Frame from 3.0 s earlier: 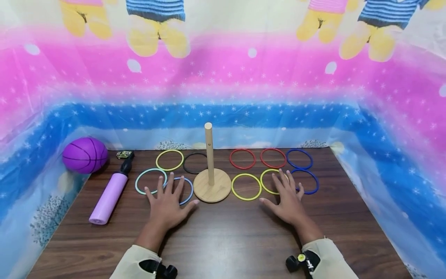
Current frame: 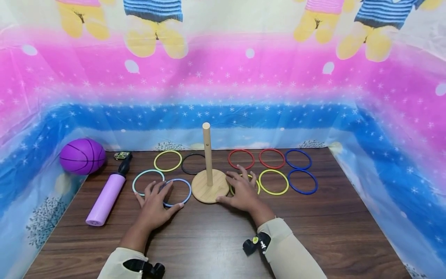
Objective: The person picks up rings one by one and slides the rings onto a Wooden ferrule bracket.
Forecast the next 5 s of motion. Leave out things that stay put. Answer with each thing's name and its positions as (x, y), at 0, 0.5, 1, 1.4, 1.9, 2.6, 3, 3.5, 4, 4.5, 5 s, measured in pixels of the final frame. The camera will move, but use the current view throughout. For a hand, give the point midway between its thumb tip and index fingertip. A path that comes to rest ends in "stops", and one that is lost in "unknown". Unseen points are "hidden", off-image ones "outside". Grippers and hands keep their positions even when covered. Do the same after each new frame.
light blue ring: (176, 192) (175, 191) (172, 186) (173, 181) (171, 169) (172, 146) (175, 135) (191, 133) (199, 145) (205, 161) (208, 171)
left hand: (176, 189) (175, 188) (172, 186) (172, 181) (169, 168) (169, 146) (171, 136) (187, 134) (195, 145) (200, 160) (203, 168)

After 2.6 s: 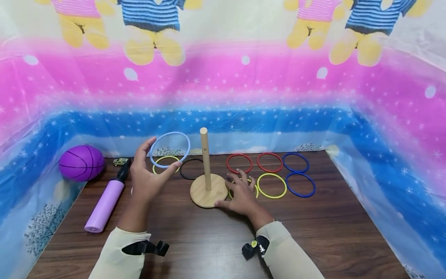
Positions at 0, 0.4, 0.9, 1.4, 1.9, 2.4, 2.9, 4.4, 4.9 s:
light blue ring: (170, 150) (173, 140) (189, 137) (197, 149) (203, 165) (206, 175) (207, 181) (209, 188) (209, 188)
left hand: (167, 150) (169, 141) (185, 138) (193, 149) (198, 164) (201, 172) (204, 178) (207, 185) (200, 184)

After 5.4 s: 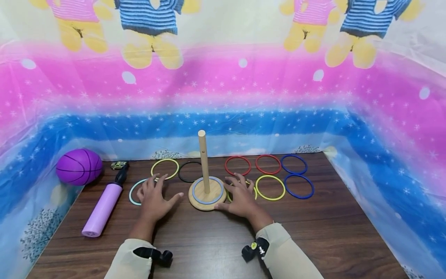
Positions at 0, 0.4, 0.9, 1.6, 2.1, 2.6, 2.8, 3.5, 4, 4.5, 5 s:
mint green ring: (145, 191) (145, 191) (145, 191) (147, 190) (146, 181) (145, 174) (147, 170) (158, 157) (170, 144) (188, 137) (199, 143)
left hand: (174, 181) (159, 183) (154, 185) (152, 183) (151, 177) (150, 169) (151, 165) (161, 151) (174, 139) (192, 132) (201, 137)

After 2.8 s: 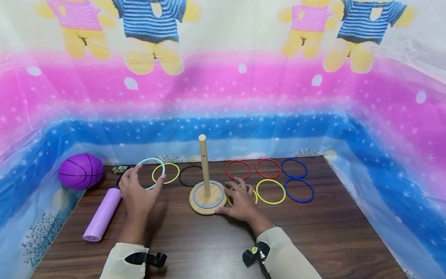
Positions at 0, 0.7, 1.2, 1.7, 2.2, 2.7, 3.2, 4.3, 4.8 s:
mint green ring: (148, 174) (159, 161) (171, 147) (189, 141) (200, 147) (205, 163) (208, 175) (209, 191) (209, 193)
left hand: (153, 169) (162, 155) (175, 143) (193, 136) (202, 141) (204, 157) (208, 170) (208, 187) (208, 188)

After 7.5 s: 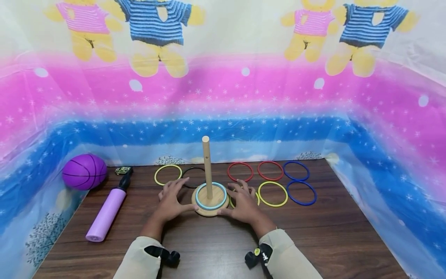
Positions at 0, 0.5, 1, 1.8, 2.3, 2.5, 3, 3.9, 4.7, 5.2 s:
pale yellow-green ring: (168, 175) (168, 175) (168, 175) (168, 175) (168, 176) (168, 175) (168, 175) (165, 173) (168, 161) (171, 152)
left hand: (191, 189) (176, 183) (170, 178) (168, 175) (170, 173) (170, 173) (170, 173) (167, 169) (168, 157) (172, 149)

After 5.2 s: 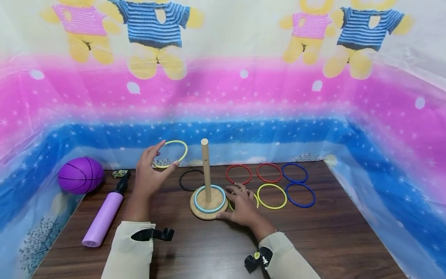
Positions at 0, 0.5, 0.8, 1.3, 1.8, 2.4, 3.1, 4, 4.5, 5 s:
pale yellow-green ring: (170, 154) (173, 141) (181, 136) (194, 140) (199, 152) (203, 169) (206, 188) (209, 196) stops
left hand: (170, 151) (174, 140) (182, 137) (195, 143) (199, 154) (201, 170) (204, 185) (206, 191) stops

